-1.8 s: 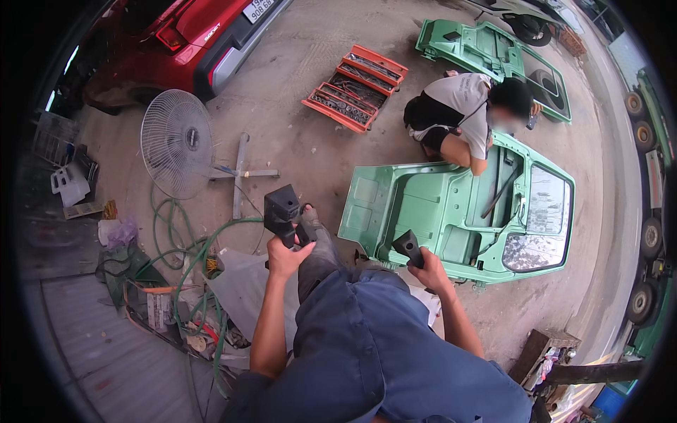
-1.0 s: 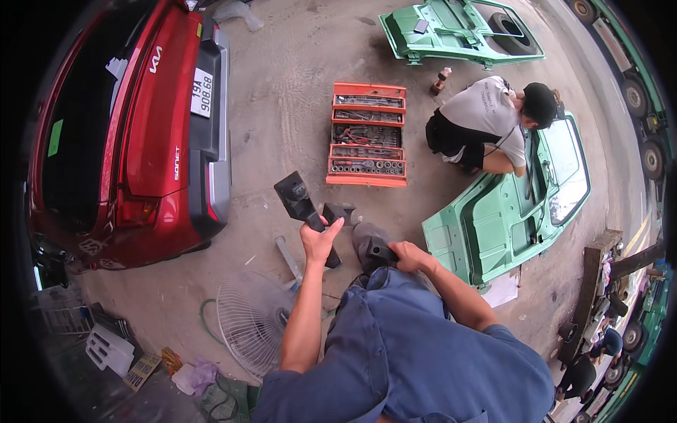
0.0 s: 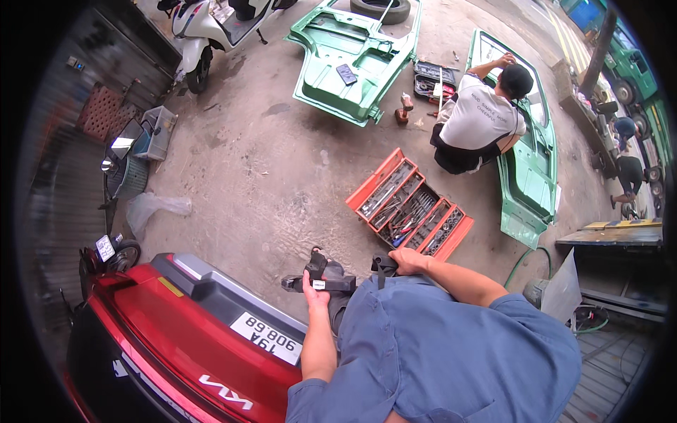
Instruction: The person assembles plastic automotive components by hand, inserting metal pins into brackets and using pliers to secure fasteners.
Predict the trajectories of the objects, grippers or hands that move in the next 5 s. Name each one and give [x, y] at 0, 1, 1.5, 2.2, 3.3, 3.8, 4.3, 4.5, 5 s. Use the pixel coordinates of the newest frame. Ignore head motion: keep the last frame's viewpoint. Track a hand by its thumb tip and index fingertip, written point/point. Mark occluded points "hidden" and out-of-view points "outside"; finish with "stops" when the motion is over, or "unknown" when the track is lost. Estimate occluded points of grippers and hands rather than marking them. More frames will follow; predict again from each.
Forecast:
black plastic grab handle: [384, 266] [358, 160] [351, 156] [341, 168] [338, 170] [342, 172] [344, 169] [338, 164] [336, 162]
black plastic grab handle: [319, 284] [306, 165] [306, 159] [320, 153] stops
black wedge-shaped plastic bracket: [316, 263] [316, 173] [313, 171] hidden hidden hidden [321, 168] stops
long rusty hex key: hidden hidden hidden hidden hidden [388, 212] [376, 161] [357, 155] [345, 152]
left hand: [303, 272]/[312, 270] [317, 164]/[314, 165] [314, 163]/[310, 159] [342, 159]/[346, 163] [339, 158]/[345, 163] [345, 162]/[349, 166] [350, 162]/[353, 163] [343, 156]/[346, 157] [341, 158]/[344, 157]
right hand: [398, 272]/[393, 265] [354, 165]/[360, 163] [347, 157]/[351, 157] [401, 186]/[405, 183] [393, 205]/[394, 212] [391, 203]/[392, 206] [383, 158]/[385, 158] [374, 150]/[364, 157] [354, 145]/[348, 154]

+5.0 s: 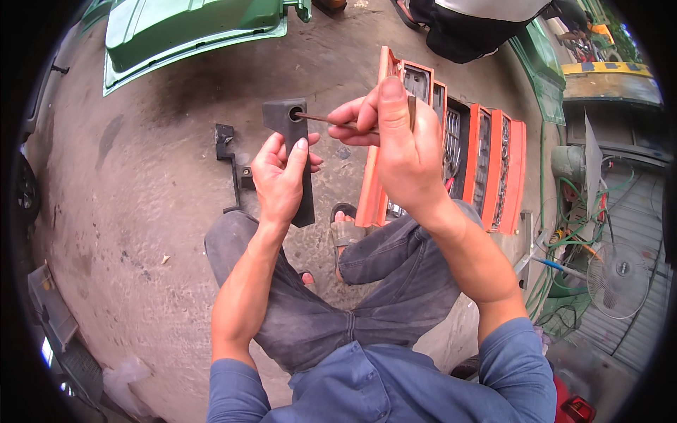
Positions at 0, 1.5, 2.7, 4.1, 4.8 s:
black plastic grab handle: [296, 161] [233, 126] [262, 112] [279, 112] [277, 115]
long rusty hex key: [354, 124] [304, 120] [340, 123] [342, 131] [339, 142]
metal bolt: hidden hidden [256, 72] [261, 85] [261, 89]
left hand: [304, 142]/[307, 134] [255, 139]/[247, 119] [273, 136]/[256, 97] [277, 146]/[272, 119] [275, 146]/[274, 133]
right hand: [396, 74]/[360, 123] [349, 137]/[322, 119] [343, 145]/[360, 137] [331, 132]/[334, 131] [329, 142]/[326, 145]

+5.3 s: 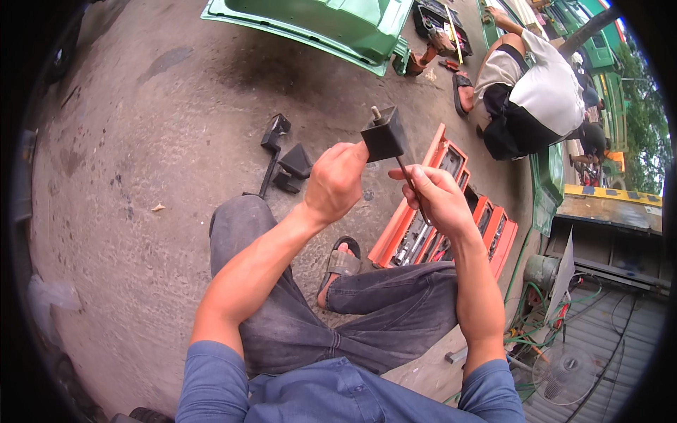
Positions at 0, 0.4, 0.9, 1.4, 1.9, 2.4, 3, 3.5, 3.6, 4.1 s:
black plastic grab handle: [380, 140] [370, 147] [365, 178] [366, 188] [355, 157] [338, 182] [322, 194] [331, 233] stops
black wedge-shaped plastic bracket: [289, 181] [289, 181] [289, 181] [289, 181] [289, 181] [289, 181] [289, 181] [286, 179] [289, 179] [322, 157]
long rusty hex key: [411, 187] [405, 179] [386, 176] [378, 202] [381, 184] [419, 161] [400, 186] [402, 187] [398, 184] [389, 178]
metal bolt: [376, 113] [373, 112] hidden hidden hidden hidden [329, 195] stops
left hand: [358, 163]/[369, 153] [369, 166]/[365, 138] [350, 161]/[340, 134] [345, 162]/[338, 137] [340, 155]/[324, 127] [340, 167]/[375, 159] [319, 192]/[317, 160] [281, 176]/[264, 163] [286, 178]/[265, 166] [318, 164]/[310, 141]
right hand: [405, 177]/[397, 177] [397, 179]/[406, 182] [395, 182]/[385, 177] [380, 195]/[369, 186] [375, 185]/[374, 182] [423, 175]/[418, 166] [409, 195]/[403, 189] [418, 197]/[406, 186] [411, 194]/[401, 182] [405, 189]/[395, 182]

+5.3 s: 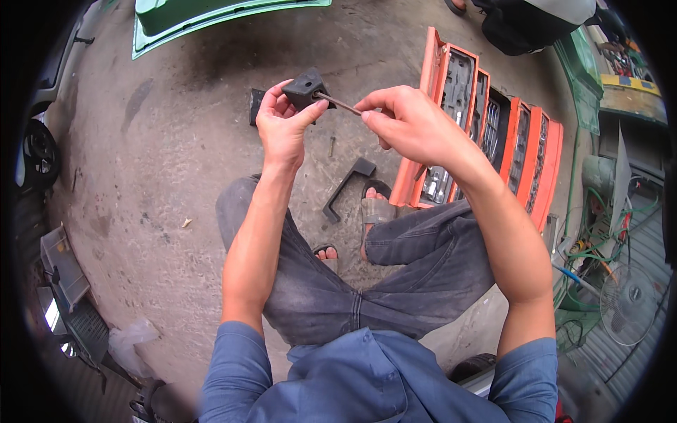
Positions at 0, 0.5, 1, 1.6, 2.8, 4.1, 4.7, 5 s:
black wedge-shaped plastic bracket: [306, 91] [303, 95] [296, 92] [292, 98] [253, 93] [245, 105] [250, 102] [263, 93]
long rusty hex key: [365, 115] [361, 121] [352, 115] [336, 123] [341, 118] [359, 133] [358, 136] [361, 118]
left hand: [324, 102]/[298, 81] [322, 106]/[296, 81] [310, 97]/[285, 78] [309, 107]/[285, 83] [285, 108]/[235, 91] [285, 118]/[245, 116] [291, 117]/[253, 113] [300, 107]/[260, 96]
right hand: [372, 116]/[365, 110] [370, 128]/[361, 110] [357, 126]/[341, 109] [365, 148]/[366, 142] [351, 129]/[383, 139] [370, 147]/[392, 147] [362, 147]/[361, 166] [371, 129]/[375, 122]

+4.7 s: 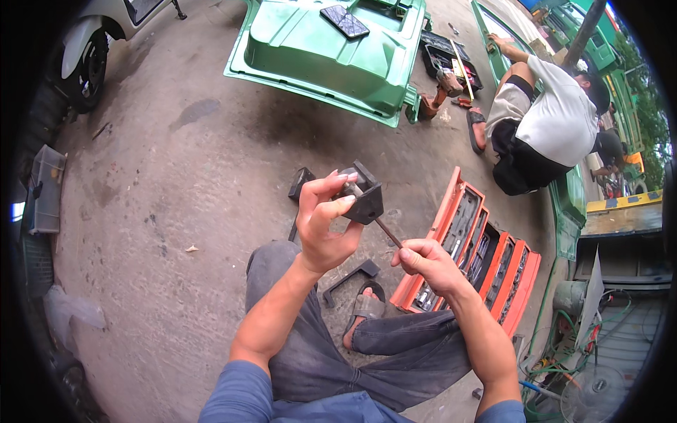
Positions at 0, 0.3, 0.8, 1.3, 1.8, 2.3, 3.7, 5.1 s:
black wedge-shaped plastic bracket: [361, 195] [359, 190] [375, 190] [391, 190] [409, 193] [392, 182] [364, 178] [369, 187]
long rusty hex key: [398, 242] [404, 230] [424, 229] [417, 228] [437, 226] [430, 225] [408, 221] [401, 235]
left hand: [360, 212]/[351, 201] [364, 207]/[348, 188] [386, 204]/[366, 183] [390, 200]/[384, 181] [403, 202]/[399, 182] [397, 194]/[382, 173] [376, 195]/[361, 169] [371, 199]/[365, 177]
right hand: [400, 251]/[391, 264] [409, 240]/[413, 236] [438, 235]/[429, 222] [426, 245]/[424, 232] [437, 244]/[437, 240] [442, 239]/[441, 239] [421, 237]/[423, 233] [406, 262]/[406, 254]

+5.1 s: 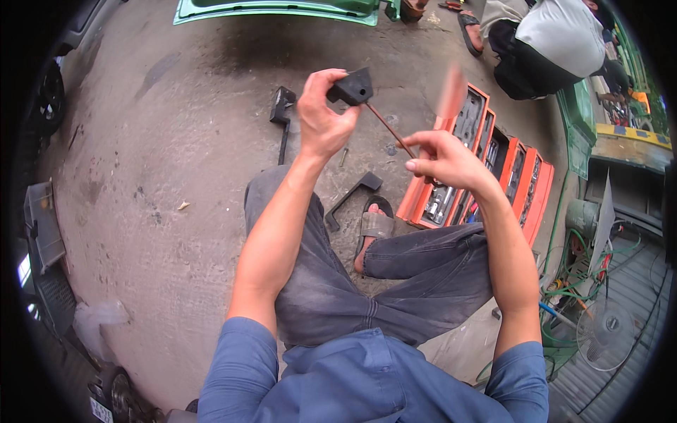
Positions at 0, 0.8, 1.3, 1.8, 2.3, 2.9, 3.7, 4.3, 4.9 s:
black wedge-shaped plastic bracket: [352, 88] [364, 84] [325, 104] [326, 94] [336, 90] [341, 99] [319, 104] [374, 120] [375, 141]
long rusty hex key: [399, 139] [421, 119] [379, 141] [378, 142] [391, 127] [395, 134] [411, 140] [394, 108] [379, 119]
left hand: [358, 102]/[346, 78] [377, 96]/[353, 73] [339, 116]/[321, 91] [337, 109]/[321, 87] [352, 105]/[333, 85] [351, 112]/[339, 86] [333, 115]/[322, 91] [398, 134]/[369, 98] [386, 126]/[387, 114]
right hand: [409, 169]/[408, 161] [447, 129]/[435, 132] [401, 164]/[404, 158] [403, 162]/[398, 152] [409, 143]/[413, 153] [410, 147]/[418, 147] [437, 155]/[436, 148] [394, 123]/[395, 129] [408, 136]/[413, 128]

